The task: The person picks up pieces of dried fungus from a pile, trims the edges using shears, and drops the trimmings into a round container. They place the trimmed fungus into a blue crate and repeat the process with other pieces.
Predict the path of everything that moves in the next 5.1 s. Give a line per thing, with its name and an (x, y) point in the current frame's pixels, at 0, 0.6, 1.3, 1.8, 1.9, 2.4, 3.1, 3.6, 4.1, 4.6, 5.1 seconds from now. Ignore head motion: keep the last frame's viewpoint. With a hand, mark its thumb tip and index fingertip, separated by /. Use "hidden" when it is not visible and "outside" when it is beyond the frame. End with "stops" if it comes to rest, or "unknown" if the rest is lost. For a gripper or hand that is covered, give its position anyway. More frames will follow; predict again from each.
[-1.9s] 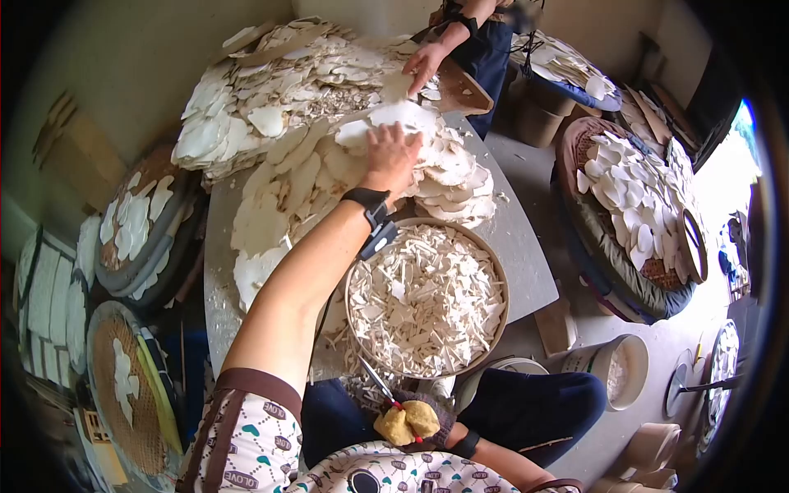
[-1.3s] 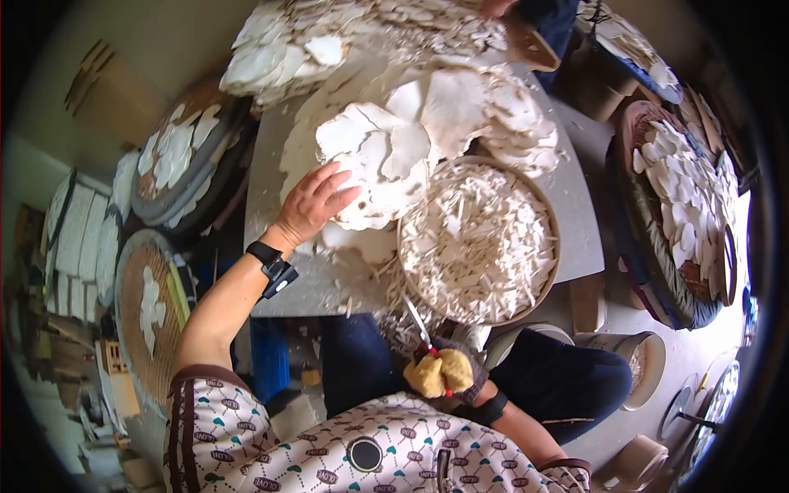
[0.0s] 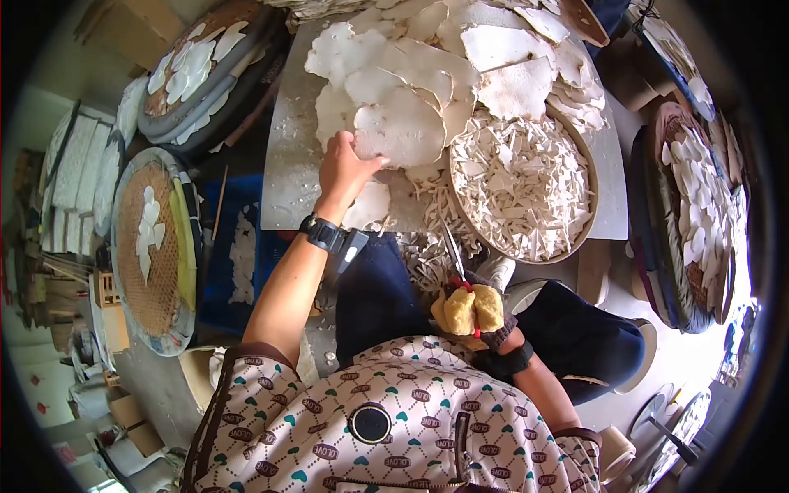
red shears with yellow padded handles: (464, 283) (467, 262) (446, 263) (445, 264) (447, 264) (444, 267) (434, 244) (436, 240) (419, 277) (445, 285) (458, 247)
white fungus slice with a dark spot: (399, 128) (388, 153) (401, 181) (410, 189) (409, 189) (383, 144) (392, 184) (306, 188) hidden hidden hidden
small angular white fungus piece: hidden hidden hidden hidden hidden hidden hidden (422, 177) (422, 177) (421, 173) (428, 201)
left hand: (384, 161)/(353, 143) (334, 151)/(329, 141) (386, 189)/(378, 154) (393, 197)/(389, 160) (391, 196)/(386, 162) (363, 160)/(370, 140) (378, 193)/(380, 190) (292, 199)/(294, 184) (252, 297)/(243, 281) (414, 184)/(413, 185) (427, 208)/(422, 195)
right hand: (463, 295)/(454, 283) (460, 298)/(449, 276) (450, 304)/(439, 273) (449, 287)/(434, 274) (454, 284)/(439, 275) (449, 289)/(437, 280) (439, 271)/(427, 253) (444, 253)/(433, 248) (425, 305)/(418, 286) (445, 316)/(441, 293) (443, 279)/(438, 261)

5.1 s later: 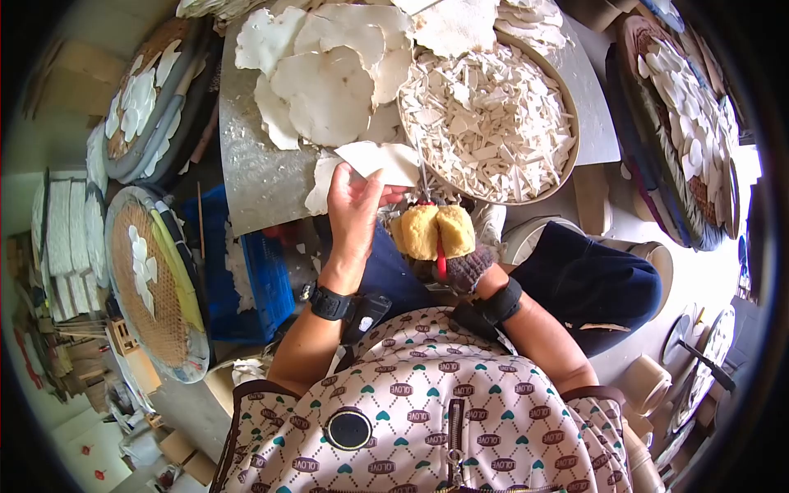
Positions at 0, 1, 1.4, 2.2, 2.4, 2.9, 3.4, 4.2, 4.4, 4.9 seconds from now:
red shears with yellow padded handles: (428, 205) (421, 208) (423, 215) (423, 208) (412, 228) (416, 229) (418, 238) (422, 241) (429, 244) (434, 236)
small angular white fungus piece: (382, 163) (388, 165) (390, 171) (361, 166) (343, 164) (254, 232) hidden hidden hidden hidden
fan-shaped fungus slice with a straight edge: (455, 25) (455, 25) (455, 25) (455, 25) (455, 25) (455, 25) (455, 25) (455, 25) (455, 25) (472, 17)
left hand: (381, 171)/(374, 158) (384, 174)/(372, 146) (386, 180)/(376, 153) (347, 167)/(326, 150) (333, 168)/(316, 156) (244, 232)/(242, 216) (330, 209)/(315, 186) (228, 289)/(220, 280) (318, 109)/(317, 94) (450, 23)/outside
right hand: (419, 244)/(410, 225) (413, 231)/(402, 228) (410, 236)/(406, 228) (420, 226)/(407, 228) (410, 253)/(405, 243) (413, 263)/(411, 253) (421, 270)/(412, 258) (425, 267)/(419, 260) (426, 268)/(422, 262) (432, 259)/(429, 250)

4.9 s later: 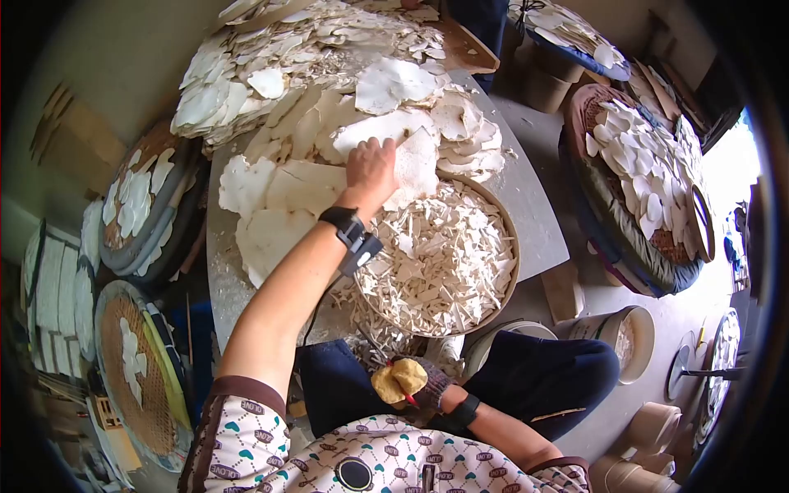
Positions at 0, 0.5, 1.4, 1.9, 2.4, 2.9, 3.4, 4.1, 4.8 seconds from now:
fan-shaped fungus slice with a straight edge: (412, 166) (369, 170) (230, 372) (258, 386) hidden hidden hidden hidden hidden
large rounded white fungus slice: (276, 243) (276, 243) (276, 243) (276, 243) (276, 243) (276, 243) (274, 273) (359, 274) (378, 280)
left hand: (392, 176)/(386, 153) (346, 196)/(351, 179) (231, 393)/(212, 374) (232, 391)/(238, 391) (229, 453)/(214, 447) (263, 249)/(244, 234) (229, 256)/(235, 251) (338, 321)/(332, 305) (346, 320)/(329, 291)

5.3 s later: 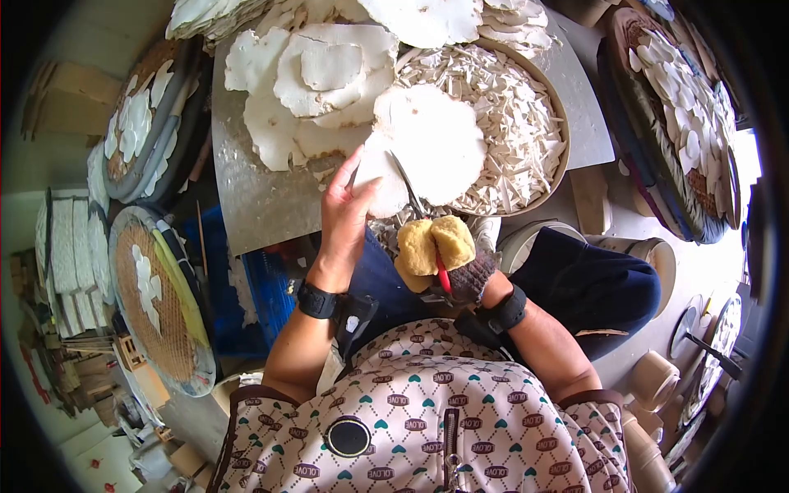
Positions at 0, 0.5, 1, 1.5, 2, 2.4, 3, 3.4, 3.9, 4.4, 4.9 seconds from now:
red shears with yellow padded handles: (423, 219) (420, 208) (426, 213) (428, 224) (423, 232) (412, 233) (429, 222) (420, 230) (410, 238) (408, 239) (404, 277)
small oblong white fungus piece: hidden (383, 183) (364, 184) (387, 183) (376, 189) (370, 210) (377, 193) (360, 188) (350, 199) (343, 199) (706, 167)
left hand: (380, 181)/(368, 149) (382, 189)/(372, 156) (353, 187)/(329, 159) (375, 182)/(363, 153) (372, 187)/(358, 159) (364, 208)/(358, 177) (368, 202)/(353, 170) (356, 191)/(347, 174) (346, 202)/(342, 185) (328, 204)/(324, 186) (665, 187)/(676, 107)
right hand: (419, 249)/(410, 243) (417, 226)/(405, 228) (417, 243)/(407, 235) (434, 241)/(415, 237) (414, 259)/(400, 254) (405, 261)/(393, 253) (423, 250)/(409, 249) (413, 255)/(399, 252) (407, 263)/(394, 255) (405, 274)/(396, 263) (399, 278)/(397, 279)

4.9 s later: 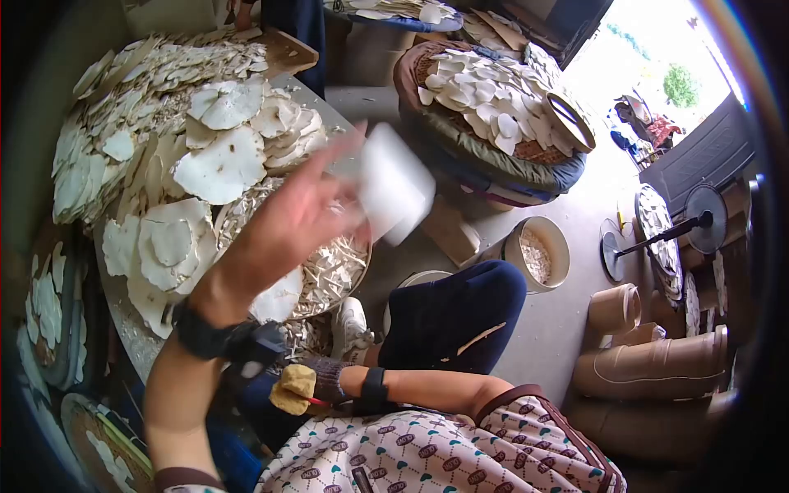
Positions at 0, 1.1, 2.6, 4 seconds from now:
red shears with yellow padded handles: (291, 385) (303, 373) (300, 354) (276, 362)
large rounded white fungus slice: (279, 293) (279, 293) (190, 284) (221, 322)
left hand: (342, 239)/(348, 163) (224, 299)/(220, 298) (187, 309)/(182, 296) (208, 347)/(188, 320)
right hand: (287, 387)/(288, 389) (313, 389)/(300, 385) (305, 357)/(294, 359) (293, 377)/(277, 374)

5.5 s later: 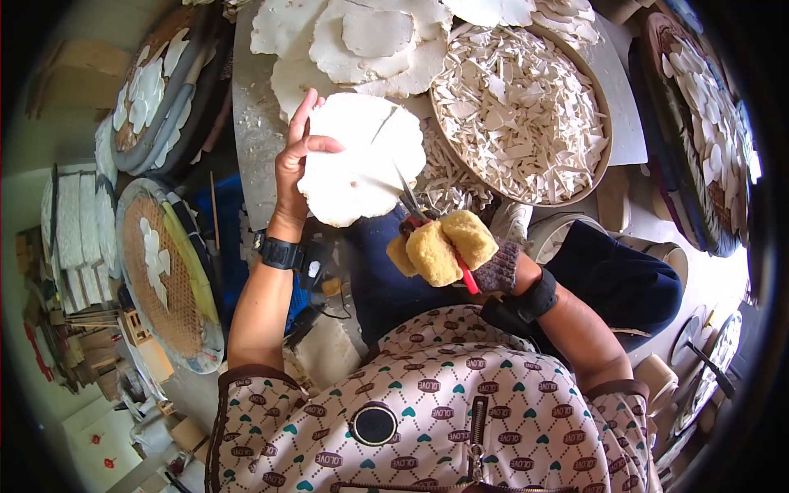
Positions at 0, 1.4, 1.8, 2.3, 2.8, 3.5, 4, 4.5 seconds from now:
red shears with yellow padded handles: (420, 221) (432, 224) (466, 258) (468, 241) (480, 226) (479, 212) (473, 216) (470, 218)
large rounded white fungus slice: (360, 157) (260, 160) (336, 143) stops
small tapered white fungus piece: hidden (396, 128) (396, 128) (390, 137) (477, 172) (439, 172) (420, 157) (423, 159)
left hand: (346, 156)/(343, 152) (276, 163)/(267, 148) (370, 145)/(357, 126) (371, 157)/(359, 133) (452, 191)/(438, 151) (423, 180)/(416, 155) (409, 163)/(378, 135) (416, 160)/(395, 126)
right hand: (447, 248)/(422, 233) (440, 262)/(427, 241) (453, 266)/(442, 250) (452, 237)/(447, 231) (471, 225)/(461, 221) (477, 239)/(463, 222) (460, 252)/(453, 239) (466, 241)/(449, 241)

